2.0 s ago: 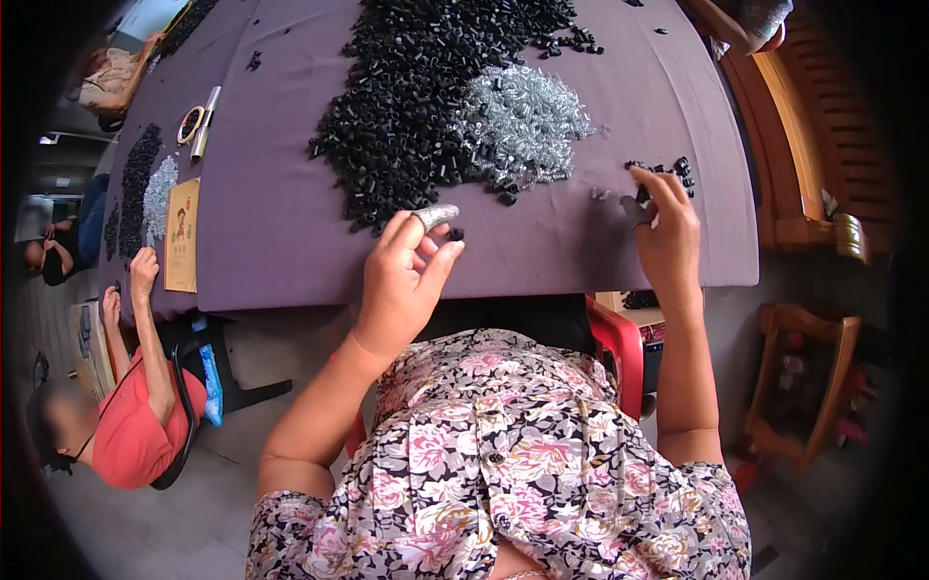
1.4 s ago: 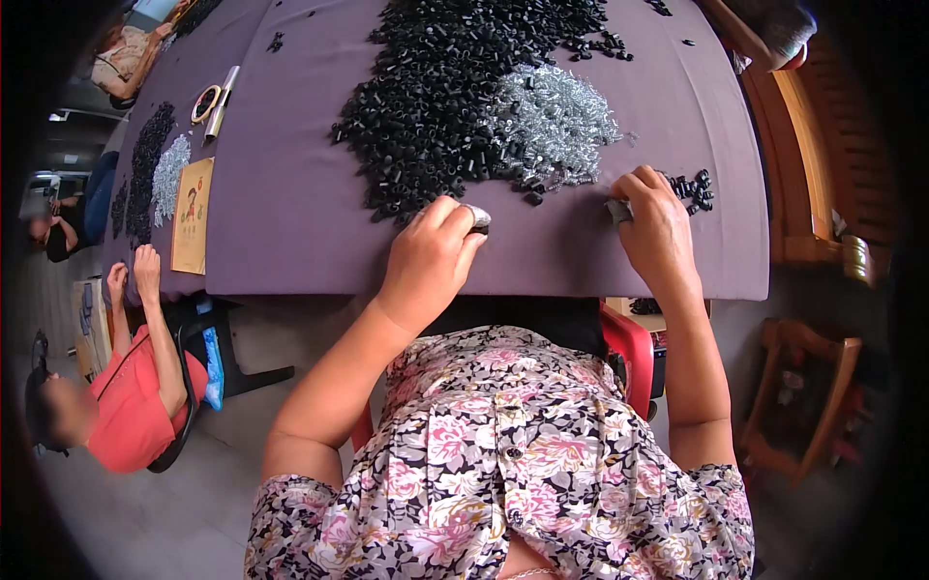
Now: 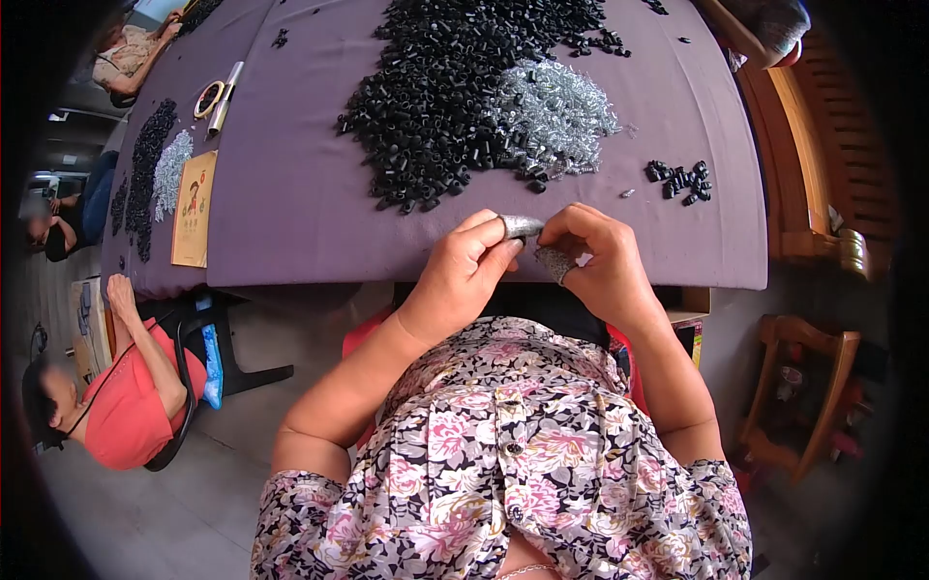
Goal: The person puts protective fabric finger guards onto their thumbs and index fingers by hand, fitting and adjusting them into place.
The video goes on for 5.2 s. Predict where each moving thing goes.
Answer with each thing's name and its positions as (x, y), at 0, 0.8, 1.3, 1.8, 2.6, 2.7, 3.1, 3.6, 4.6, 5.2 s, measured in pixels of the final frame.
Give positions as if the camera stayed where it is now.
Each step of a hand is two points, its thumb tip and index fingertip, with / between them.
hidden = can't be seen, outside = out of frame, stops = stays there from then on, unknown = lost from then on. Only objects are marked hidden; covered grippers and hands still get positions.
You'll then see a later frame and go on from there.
small black plastic cap: (523, 239) (516, 255) (510, 269) (473, 256) (439, 229) (440, 232) (475, 243) (481, 239) (475, 249) (487, 252)
left hand: (515, 244)/(528, 233) (507, 255)/(511, 242) (501, 269)/(507, 260) (462, 255)/(470, 250) (433, 235)/(439, 231) (433, 238)/(439, 231) (471, 249)/(475, 242) (479, 250)/(482, 242) (469, 256)/(474, 247) (483, 260)/(488, 250)
right hand: (562, 263)/(550, 239) (543, 276)/(532, 255) (535, 279)/(522, 259) (502, 275)/(475, 251) (472, 194)/(456, 178) (492, 211)/(470, 194) (518, 248)/(513, 236) (524, 238)/(501, 210) (533, 235)/(518, 214) (537, 266)/(509, 240)

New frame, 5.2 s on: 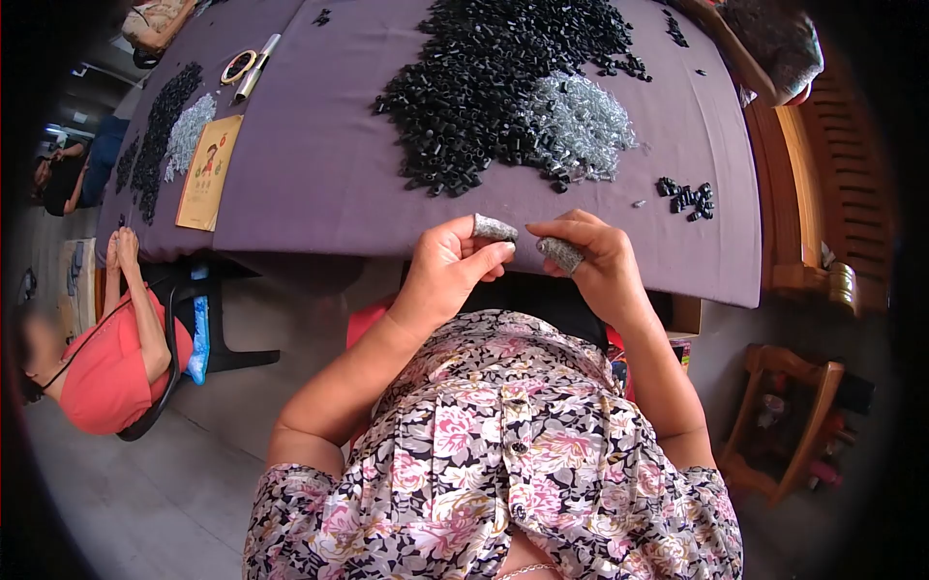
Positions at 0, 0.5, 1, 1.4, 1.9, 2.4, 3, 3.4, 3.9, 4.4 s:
small black plastic cap: (511, 241) (525, 243) (522, 252) (524, 255) (528, 253) (526, 234) hidden hidden hidden hidden
left hand: (507, 247)/(511, 240) (518, 249)/(524, 242) (514, 256)/(519, 253) (520, 261)/(524, 255) (523, 260)/(528, 256) (516, 239)/(527, 231) (530, 246)/(536, 264) (546, 258)/(558, 274) (570, 200)/(573, 175) (569, 199)/(573, 190)
right hand: (556, 259)/(533, 231) (541, 258)/(533, 242) (533, 260)/(531, 251) (533, 262)/(531, 251) (538, 260)/(533, 246) (533, 268)/(525, 209) (538, 272)/(536, 231) (542, 281)/(541, 245) (647, 205)/(650, 175) (696, 196)/(698, 168)

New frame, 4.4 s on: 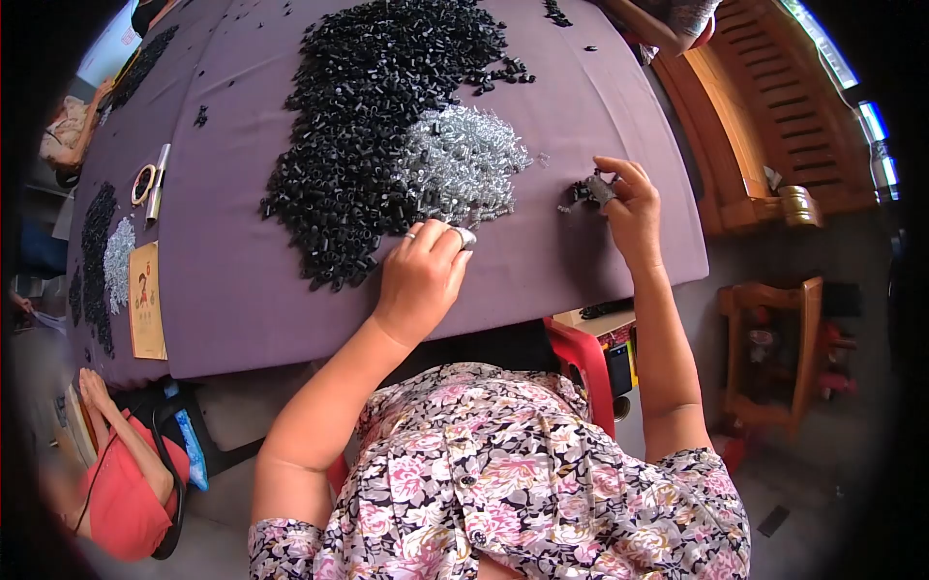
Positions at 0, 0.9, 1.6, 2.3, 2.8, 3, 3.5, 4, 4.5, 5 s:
left hand: (463, 253)/(464, 243) (450, 244)/(451, 223) (466, 264)/(469, 257) (472, 262)/(461, 262) (451, 239)/(442, 235) (440, 232)/(433, 219) (449, 258)/(442, 244) (454, 251)/(443, 242) (427, 280)/(424, 274) (447, 318)/(452, 307)
right hand: (602, 195)/(597, 164) (478, 236)/(468, 220) (497, 256)/(486, 253) (502, 262)/(491, 248) (510, 244)/(507, 234) (511, 253)/(507, 245) (514, 261)/(510, 247) (516, 264)/(510, 248) (506, 275)/(500, 260) (479, 322)/(465, 308)

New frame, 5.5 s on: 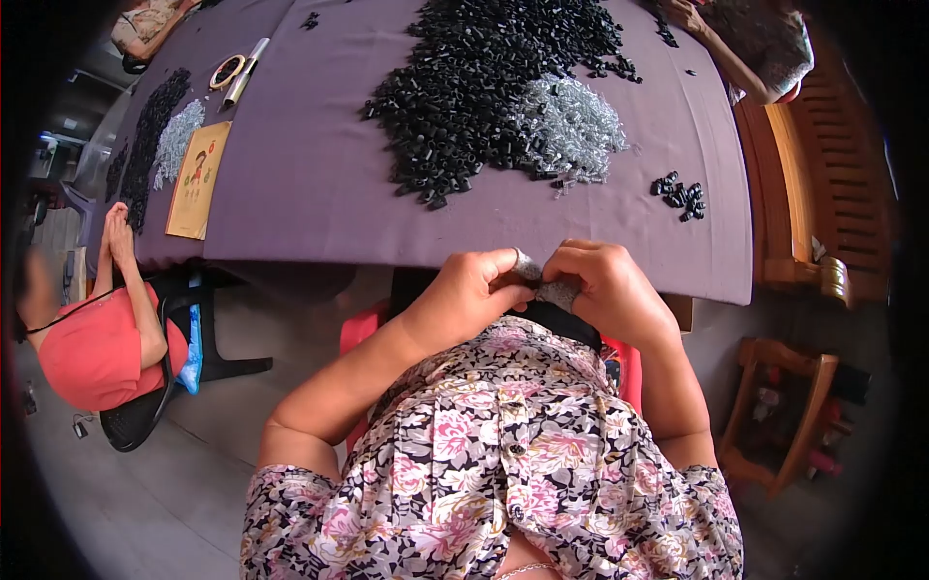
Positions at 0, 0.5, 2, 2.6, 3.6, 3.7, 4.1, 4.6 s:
left hand: (529, 291)/(540, 280) (513, 279)/(521, 268) (482, 248)/(490, 237) stops
right hand: (566, 295)/(555, 277) (560, 236)/(558, 215) (534, 217)/(501, 180) (489, 168)/(482, 163) (513, 149)/(502, 135) (506, 155)/(498, 145) (479, 170)/(476, 167) (507, 206)/(489, 188)

